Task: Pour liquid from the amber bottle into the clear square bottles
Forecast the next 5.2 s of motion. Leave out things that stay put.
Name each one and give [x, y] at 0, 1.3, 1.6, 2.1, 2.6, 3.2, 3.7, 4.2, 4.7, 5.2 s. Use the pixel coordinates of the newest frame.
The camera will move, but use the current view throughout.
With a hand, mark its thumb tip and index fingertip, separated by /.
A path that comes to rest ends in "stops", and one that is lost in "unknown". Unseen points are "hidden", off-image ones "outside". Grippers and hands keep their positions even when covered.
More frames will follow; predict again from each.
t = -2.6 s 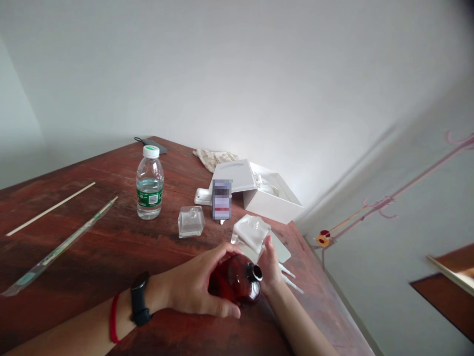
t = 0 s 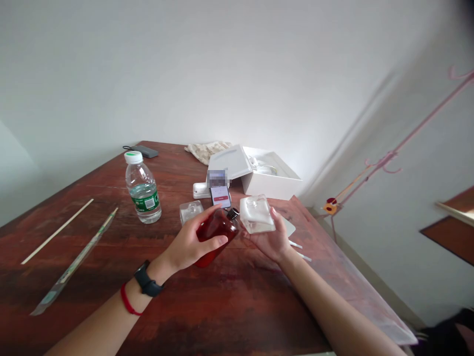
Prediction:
right hand: [269, 207]/[251, 204] [261, 215]/[252, 203] [260, 220]/[248, 201] [257, 222]/[250, 198] [257, 224]/[251, 196] [258, 224]/[253, 193] [259, 224]/[254, 194] [261, 225]/[257, 193] stops

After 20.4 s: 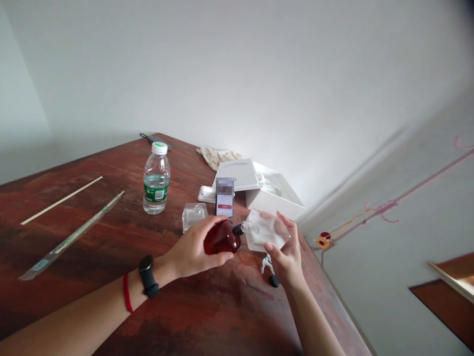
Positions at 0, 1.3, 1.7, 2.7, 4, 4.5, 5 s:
amber bottle: [222, 239] [223, 241] [223, 242] [223, 243] [223, 245] [228, 253] [232, 261]
clear square glass bottle: [267, 231] [267, 232] [267, 233] [267, 234] [271, 235] [282, 248] [291, 259]
left hand: [232, 256]/[230, 220] [231, 257]/[231, 220] [232, 262]/[231, 219] [232, 263]/[232, 222] [232, 267]/[234, 224] [234, 273]/[240, 231] [237, 284]/[245, 238]
right hand: [264, 243]/[277, 215] [264, 244]/[278, 216] [264, 246]/[277, 217] [264, 247]/[278, 218] [270, 252]/[283, 219] [279, 270]/[296, 234] [285, 291]/[308, 248]

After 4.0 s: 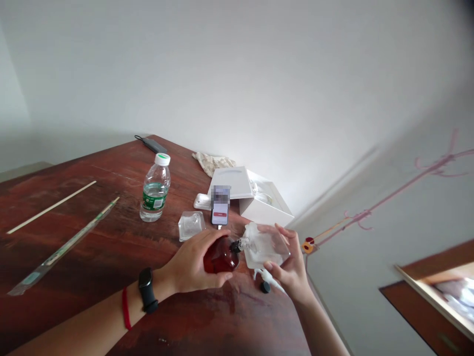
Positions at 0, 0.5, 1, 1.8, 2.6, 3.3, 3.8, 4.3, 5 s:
amber bottle: [221, 255] [226, 263] [230, 271] [229, 270] [229, 265] stops
clear square glass bottle: [265, 246] [275, 260] [284, 270] [284, 271] [282, 265] [281, 263] [281, 260] [278, 257] [275, 255]
left hand: [229, 276]/[232, 235] [231, 282]/[237, 241] [234, 293]/[242, 249] [234, 292]/[242, 248] [234, 287]/[240, 242] [234, 286]/[240, 243] [235, 288]/[240, 241] [233, 284]/[238, 238] [232, 284]/[238, 240]
right hand: [265, 262]/[277, 231] [273, 280]/[288, 246] [278, 300]/[298, 259] [278, 298]/[296, 260] [277, 291]/[294, 250] [275, 288]/[292, 249] [275, 287]/[290, 247] [273, 282]/[287, 240] [271, 281]/[284, 237]

